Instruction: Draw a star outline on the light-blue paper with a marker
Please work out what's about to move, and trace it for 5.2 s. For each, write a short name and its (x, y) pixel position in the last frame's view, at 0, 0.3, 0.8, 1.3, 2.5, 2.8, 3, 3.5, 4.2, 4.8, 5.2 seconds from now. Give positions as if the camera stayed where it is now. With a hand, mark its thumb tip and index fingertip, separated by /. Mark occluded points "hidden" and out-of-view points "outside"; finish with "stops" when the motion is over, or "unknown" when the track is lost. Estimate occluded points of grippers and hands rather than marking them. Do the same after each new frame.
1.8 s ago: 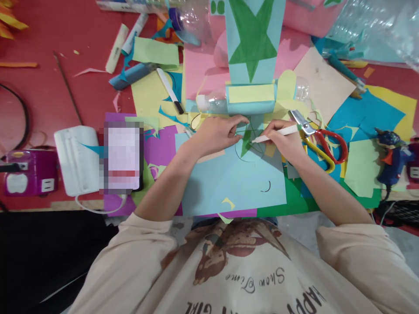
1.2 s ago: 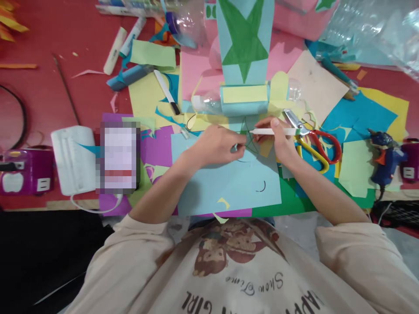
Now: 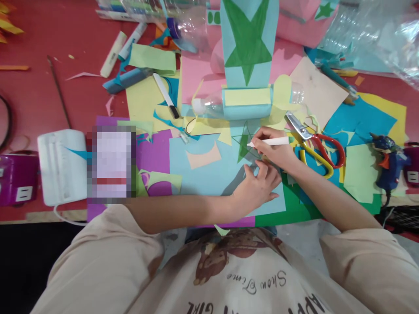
white marker with green ink: (270, 142) (275, 139) (269, 133) (268, 136) (266, 134) (266, 133) (268, 132) stops
right hand: (253, 140)/(256, 146) (256, 137)/(258, 143) (246, 133)/(256, 142) (247, 137)/(262, 142) (247, 135)/(261, 140) (248, 138)/(263, 141) (246, 132)/(262, 138) (249, 139)/(264, 140) (248, 134)/(263, 139) (250, 138)/(265, 140) (246, 131)/(261, 137)

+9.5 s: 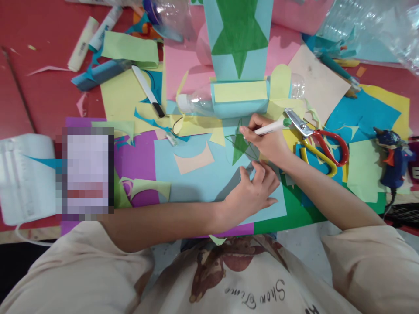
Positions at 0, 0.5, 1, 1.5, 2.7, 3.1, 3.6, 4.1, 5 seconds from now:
white marker with green ink: (267, 129) (267, 126) (268, 128) (270, 126) (275, 127) (276, 130) (271, 128) stops
right hand: (240, 128)/(257, 136) (246, 133)/(262, 136) (240, 127)/(256, 135) (245, 128)/(260, 135) (253, 117)/(261, 137) (250, 128)/(257, 133) (248, 131)/(262, 136) (248, 128)/(263, 134) (247, 127)/(260, 136)

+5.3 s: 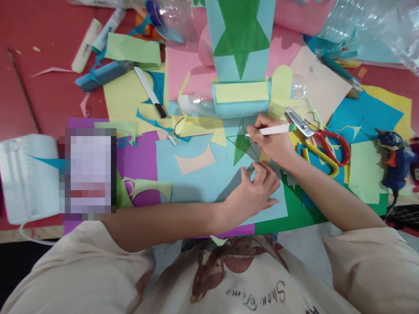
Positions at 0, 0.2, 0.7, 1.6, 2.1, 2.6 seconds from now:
left hand: (276, 196)/(270, 172) (276, 196)/(270, 172) (277, 196)/(270, 171) (277, 196)/(269, 172) (277, 196)/(269, 172) (267, 194)/(264, 176)
right hand: (247, 129)/(260, 136) (247, 129)/(262, 136) (248, 129)/(264, 136) (250, 130)/(264, 136) (252, 129)/(264, 137) (246, 131)/(249, 134)

